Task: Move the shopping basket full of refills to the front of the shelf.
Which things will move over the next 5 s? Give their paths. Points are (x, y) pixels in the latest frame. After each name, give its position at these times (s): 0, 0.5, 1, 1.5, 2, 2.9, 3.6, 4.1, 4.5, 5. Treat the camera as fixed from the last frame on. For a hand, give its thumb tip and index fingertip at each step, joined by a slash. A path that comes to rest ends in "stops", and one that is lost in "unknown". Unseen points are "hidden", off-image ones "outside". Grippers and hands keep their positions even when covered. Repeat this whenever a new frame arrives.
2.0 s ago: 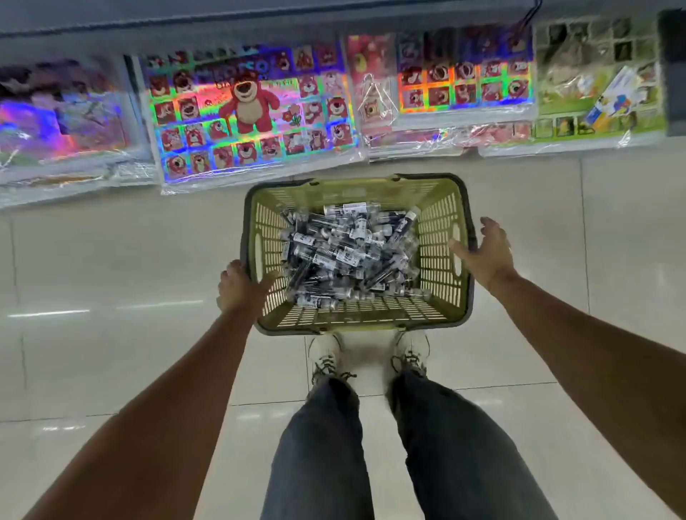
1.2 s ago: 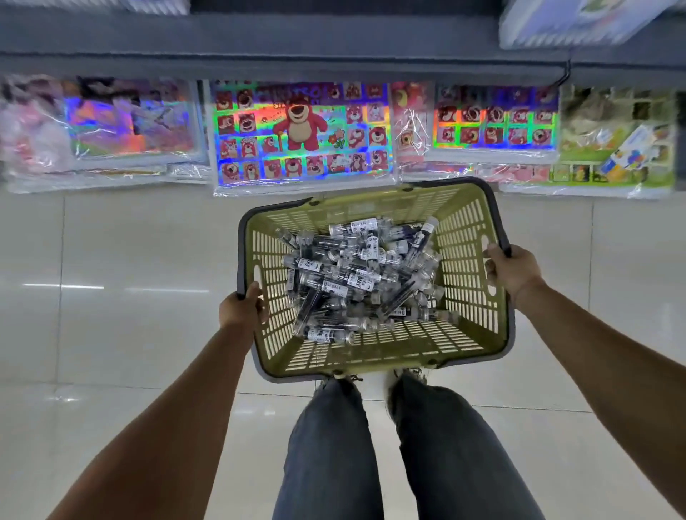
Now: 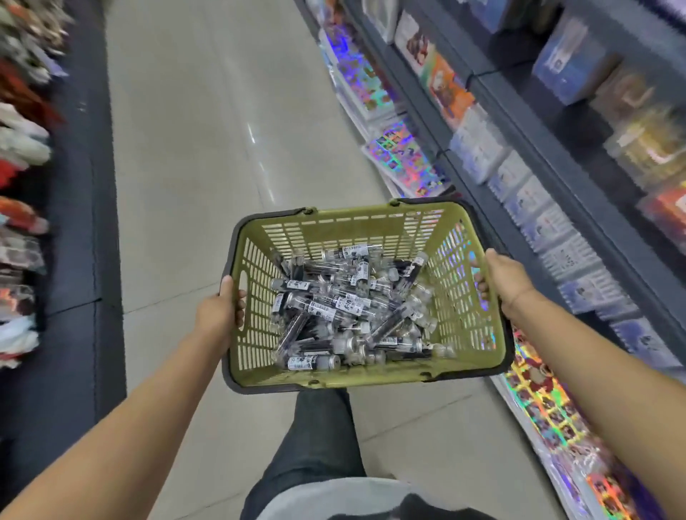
green shopping basket: (367, 296) (280, 138) (249, 33) outside outside outside outside outside outside outside
left hand: (228, 277)/(247, 297) (164, 139)/(183, 155) (155, 38)/(170, 50) outside outside outside outside outside outside outside
right hand: (488, 250)/(469, 261) (365, 104)/(361, 106) (313, 4)/(313, 7) outside outside outside outside outside outside outside

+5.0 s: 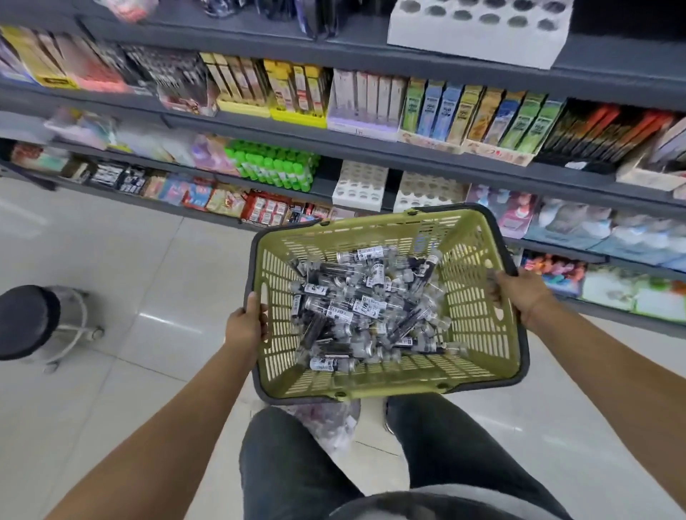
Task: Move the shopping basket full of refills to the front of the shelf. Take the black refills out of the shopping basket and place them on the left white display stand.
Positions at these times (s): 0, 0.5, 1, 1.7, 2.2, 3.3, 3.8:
green shopping basket: (387, 306) (364, 305) (372, 298) (381, 289) (382, 282) (389, 296) (379, 287)
left hand: (255, 294)/(268, 313) (265, 248)/(270, 265) (292, 255)/(294, 269) (305, 257)/(308, 269) (306, 253)/(307, 265) (310, 244)/(313, 257) (332, 252)/(334, 249)
right hand: (490, 270)/(489, 275) (434, 292)/(432, 294) (420, 290)/(422, 291) (428, 290)/(426, 293) (426, 287)/(434, 291) (331, 287)/(339, 269) (327, 260)/(335, 255)

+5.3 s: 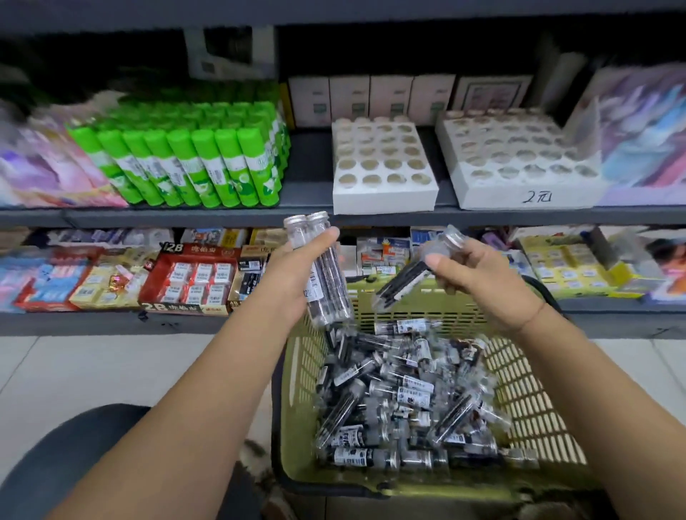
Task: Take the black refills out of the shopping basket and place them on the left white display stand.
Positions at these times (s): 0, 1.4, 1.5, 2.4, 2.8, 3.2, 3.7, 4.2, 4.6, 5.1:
white display stand with holes: (382, 166) (364, 166) (365, 166) (364, 144) (361, 133) (365, 123) stops
clear tube of black refills: (418, 270) (380, 99) (395, 99) (442, 151) (430, 92) (432, 100) (420, 104) (422, 105) (423, 106) (423, 112)
clear tube of black refills: (331, 268) (301, 189) (295, 176) (311, 203) (360, 183) stops
clear tube of black refills: (309, 272) (287, 187) (279, 179) (292, 207) (341, 190) stops
left hand: (340, 234)/(335, 239) (323, 177)/(306, 181) (313, 163)/(293, 166) (321, 172)/(317, 178) (371, 192)/(344, 171) (371, 195)/(354, 179) (369, 193)/(358, 185) stops
right hand: (425, 259)/(424, 262) (371, 80)/(382, 85) (387, 87)/(400, 94) (432, 116)/(436, 152) (432, 65)/(439, 78) (429, 79)/(439, 87) (411, 103)/(421, 99) (414, 108)/(424, 106) (415, 112)/(419, 101) (420, 101)/(417, 74)

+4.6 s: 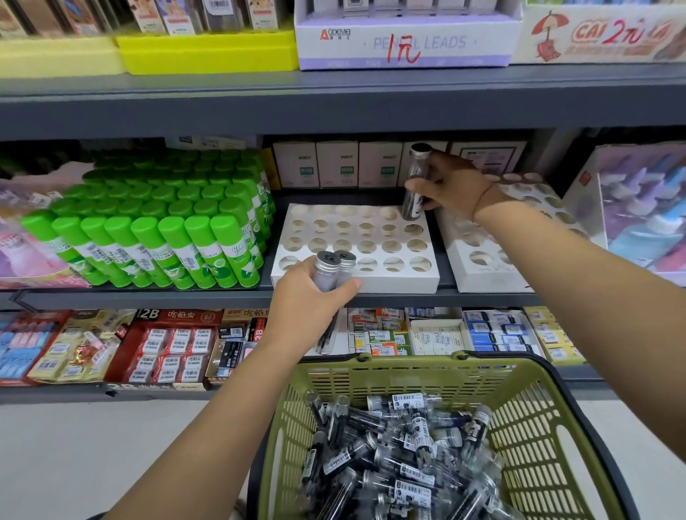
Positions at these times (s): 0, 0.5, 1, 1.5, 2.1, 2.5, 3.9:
clear tube of black refills: (344, 269) (344, 272) (339, 292) (341, 287) (437, 189) (429, 189) (423, 196)
clear tube of black refills: (325, 274) (325, 275) (323, 278) (316, 288) (325, 271) (324, 271) (336, 265)
left hand: (359, 277)/(343, 272) (359, 277)/(344, 270) (361, 271)/(339, 261) (356, 265)/(348, 259) (352, 269)/(341, 267) (351, 271)/(344, 262) (371, 281)/(364, 261)
right hand: (407, 183)/(411, 169) (411, 174)/(408, 145) (409, 170)/(403, 144) (353, 244)/(350, 208) (442, 162)/(448, 158) (429, 166)/(433, 141) (327, 278)/(324, 251)

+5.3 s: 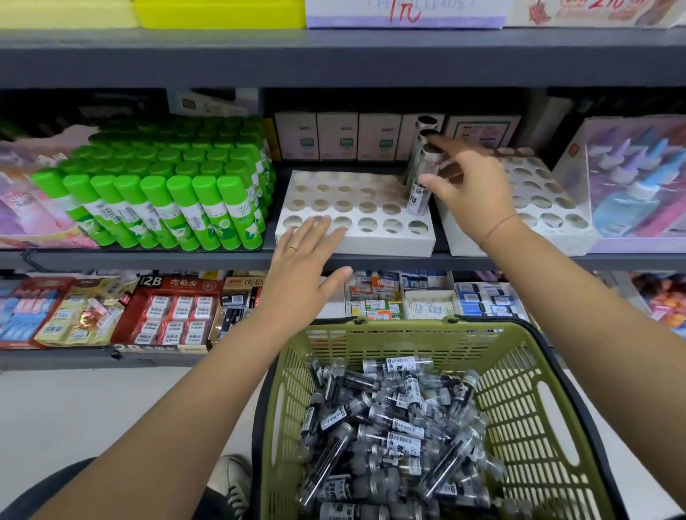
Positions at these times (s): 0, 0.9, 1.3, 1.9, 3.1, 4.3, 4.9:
green shopping basket: (429, 427) (434, 430) (423, 413) stops
clear tube of black refills: hidden hidden hidden hidden hidden (357, 480) (446, 187)
clear tube of black refills: hidden (323, 464) (339, 428) (303, 362) (331, 402) (301, 332) (304, 233)
clear tube of black refills: hidden hidden hidden hidden (343, 428) (322, 353) (324, 256)
left hand: (353, 263)/(343, 225) (291, 377)/(262, 343) (323, 389)/(292, 338) (318, 374)/(309, 380) (365, 419)/(350, 385) (357, 355)/(313, 330) (346, 262)/(322, 236)
right hand: (420, 173)/(433, 137) (327, 476)/(315, 431) (341, 430)/(341, 416) (353, 511)/(342, 451) (332, 382)/(346, 384) (360, 459)/(373, 450) (449, 165)/(461, 147)

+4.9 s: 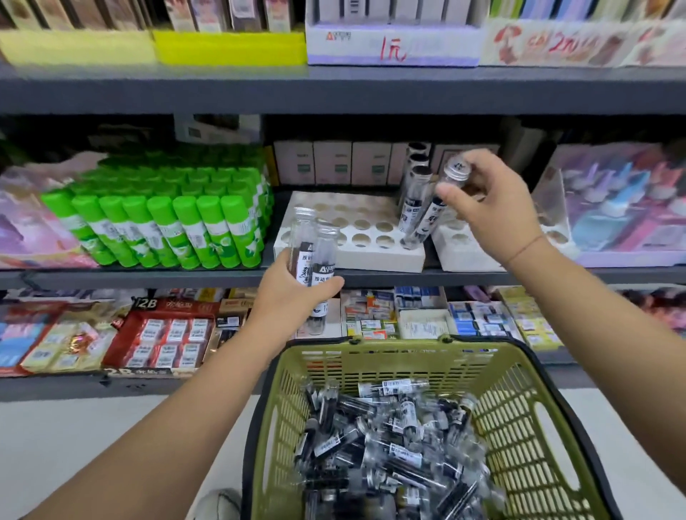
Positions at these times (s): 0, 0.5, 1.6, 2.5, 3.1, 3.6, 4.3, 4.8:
clear tube of black refills: (434, 206) (417, 209) stops
clear tube of black refills: (302, 252) (300, 244) (299, 230) (311, 240) (308, 240) (306, 241) (301, 241) (311, 247)
clear tube of black refills: (322, 273) (319, 261) (324, 251) (393, 165) (392, 170) (387, 169) (387, 176) (388, 154)
clear tube of black refills: hidden hidden hidden (327, 242) (324, 243) (323, 243) (319, 241) (335, 255)
left hand: (343, 279)/(319, 255) (339, 269)/(318, 243) (347, 250)/(334, 238) (341, 258)/(328, 240) (337, 262)/(326, 245) (336, 262)/(324, 246) (333, 253)/(324, 242) (345, 248)/(347, 242)
right hand: (436, 187)/(446, 171) (412, 192)/(423, 170) (372, 207)/(379, 172) (406, 120)/(411, 125) (390, 129)/(396, 141) (388, 131)/(394, 131) (382, 141)/(381, 142) (335, 225)/(325, 203)

